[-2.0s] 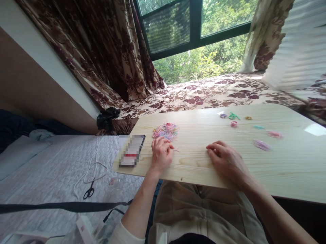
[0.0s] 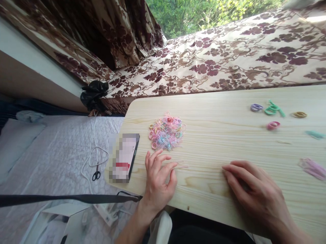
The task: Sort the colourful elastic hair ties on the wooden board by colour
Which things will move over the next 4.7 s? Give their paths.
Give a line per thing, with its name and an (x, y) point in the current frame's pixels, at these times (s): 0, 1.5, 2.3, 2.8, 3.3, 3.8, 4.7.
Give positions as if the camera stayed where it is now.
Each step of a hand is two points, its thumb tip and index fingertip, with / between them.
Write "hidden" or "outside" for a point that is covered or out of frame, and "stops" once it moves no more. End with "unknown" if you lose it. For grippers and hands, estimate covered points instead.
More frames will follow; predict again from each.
thin pink hair tie: (182, 167) (178, 160) (179, 161) (179, 160) (188, 163) hidden hidden
thin pale pink hair tie: hidden (194, 167) (201, 174) (205, 180) hidden hidden outside
left hand: (171, 169)/(178, 165) (170, 167)/(176, 164) (171, 167)/(176, 164) (173, 164)/(175, 161) (184, 161)/(185, 167) (219, 169)/(223, 177) (217, 170)/(225, 176)
right hand: (228, 173)/(224, 169) (200, 168)/(203, 176) (209, 176)/(206, 178) (215, 177)/(213, 180) (224, 180)/(223, 187) (290, 195)/(280, 197) outside

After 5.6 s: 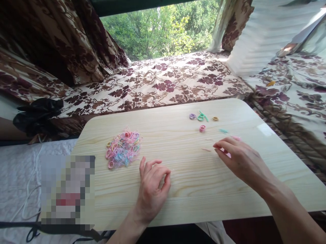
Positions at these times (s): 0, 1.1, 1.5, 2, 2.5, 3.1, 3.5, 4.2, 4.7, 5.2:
thin pink hair tie: hidden hidden (173, 171) (183, 170) (240, 143) (238, 141) hidden hidden hidden hidden
thin pale pink hair tie: (207, 150) (231, 152) hidden hidden hidden hidden hidden hidden hidden hidden
left hand: (166, 172)/(171, 174) (165, 172)/(171, 174) (166, 172)/(171, 174) (164, 172)/(170, 173) (165, 173)/(170, 172) (165, 173)/(170, 172) (163, 171)/(168, 170) (118, 164)/(122, 163) (124, 155)/(126, 152) (126, 156)/(127, 157)
right hand: (216, 147)/(214, 149) (235, 151)/(233, 152) (181, 173)/(176, 168) (187, 170)/(183, 173) (246, 144)/(244, 145) (243, 141)/(241, 138) (205, 157)/(201, 153) (176, 168)/(175, 163) stops

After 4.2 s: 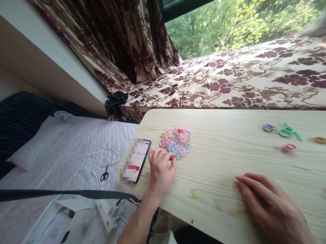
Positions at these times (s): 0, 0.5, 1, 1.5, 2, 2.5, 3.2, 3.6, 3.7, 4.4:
left hand: (172, 156)/(176, 157) (177, 149)/(178, 148) (178, 151)/(180, 153) (178, 152)/(180, 154) (179, 152)/(181, 154) (194, 164)/(198, 167) (189, 168)/(194, 166) (190, 166)/(195, 159) (191, 168)/(197, 162) (188, 167)/(193, 163)

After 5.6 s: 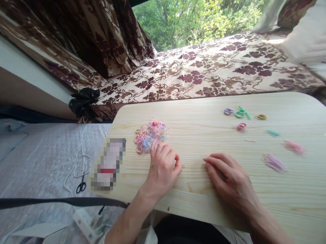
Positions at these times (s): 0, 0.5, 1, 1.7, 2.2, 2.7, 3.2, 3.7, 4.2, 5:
thin lilac hair tie: hidden hidden (202, 166) (278, 168) (283, 167) (282, 169) hidden hidden hidden hidden
thin pinkish-purple hair tie: hidden hidden hidden hidden hidden (172, 157) (164, 157) hidden hidden (202, 172)
left hand: (175, 157)/(177, 162) (194, 164)/(196, 169) (195, 164)/(197, 169) (183, 161)/(188, 158) (179, 160)/(183, 159) (170, 156)/(173, 155) (158, 156)/(160, 155) (160, 154)/(162, 158) (172, 159)/(175, 164) (194, 172)/(197, 178)
right hand: (208, 164)/(204, 161) (207, 168)/(204, 166) (209, 167)/(206, 168) (287, 173)/(284, 172) (294, 167)/(288, 167) (295, 170)/(286, 166) (209, 172)/(206, 168) (209, 172)/(205, 168) (209, 172)/(205, 168) (209, 176)/(204, 173)

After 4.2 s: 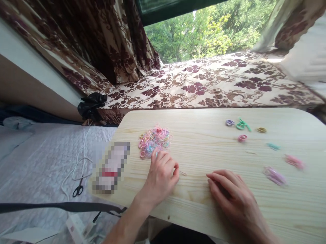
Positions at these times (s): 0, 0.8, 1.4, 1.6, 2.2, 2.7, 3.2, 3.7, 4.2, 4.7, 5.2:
thin lilac hair tie: (183, 174) (183, 174) (183, 174) (183, 174) (183, 174) (183, 174) hidden hidden hidden hidden (175, 179)
thin pinkish-purple hair tie: hidden (204, 181) hidden hidden hidden (240, 190) (287, 185) hidden hidden hidden hidden
left hand: (175, 165)/(177, 171) (196, 180)/(199, 186) (194, 183)/(196, 187) (178, 175)/(182, 175) (166, 173)/(170, 172) (166, 173)/(169, 171) (166, 174)/(169, 171) (166, 174)/(169, 172) (167, 175)/(169, 172) (170, 181)/(172, 177) (171, 183)/(174, 181)
right hand: (211, 181)/(207, 177) (211, 185)/(206, 181) (209, 186)/(205, 187) (212, 183)/(207, 185) (213, 180)/(207, 179) (247, 197)/(236, 191) (302, 195)/(285, 186) (266, 194)/(255, 184) (187, 172)/(184, 170) (183, 178)/(182, 181) (182, 183)/(180, 186)

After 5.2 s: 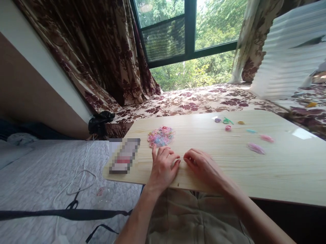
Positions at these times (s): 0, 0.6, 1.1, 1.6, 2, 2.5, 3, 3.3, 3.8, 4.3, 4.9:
thin lilac hair tie: (180, 160) (180, 156) (180, 158) (183, 157) (215, 153) (258, 149) hidden hidden hidden hidden hidden
left hand: (178, 159)/(180, 158) (176, 157)/(178, 159) (176, 157)/(178, 162) (172, 154)/(174, 158) (173, 156)/(174, 160) (173, 156)/(174, 160) (173, 156)/(175, 159) (173, 155)/(175, 156) (177, 147)/(176, 143) (170, 146)/(172, 143) (166, 144)/(171, 141)
right hand: (186, 157)/(186, 162) (187, 156)/(182, 156) (184, 158)/(182, 161) (186, 156)/(184, 160) (240, 154)/(235, 157) (267, 147)/(263, 150) (249, 150)/(244, 148) (208, 154)/(204, 156) stops

